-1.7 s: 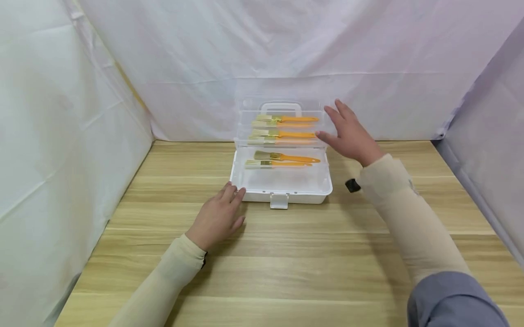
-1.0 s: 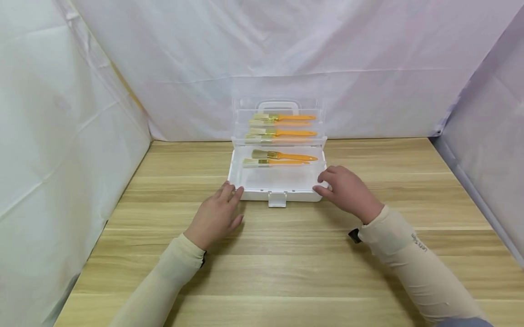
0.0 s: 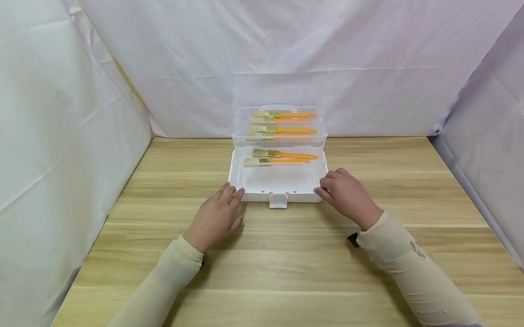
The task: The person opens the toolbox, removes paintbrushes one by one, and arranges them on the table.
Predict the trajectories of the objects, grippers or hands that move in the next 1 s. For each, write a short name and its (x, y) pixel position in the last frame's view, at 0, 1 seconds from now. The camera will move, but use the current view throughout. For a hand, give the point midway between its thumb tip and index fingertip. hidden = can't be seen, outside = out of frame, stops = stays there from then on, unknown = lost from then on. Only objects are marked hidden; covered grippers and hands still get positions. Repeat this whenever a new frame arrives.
left hand: (242, 204) (241, 215)
right hand: (322, 194) (326, 206)

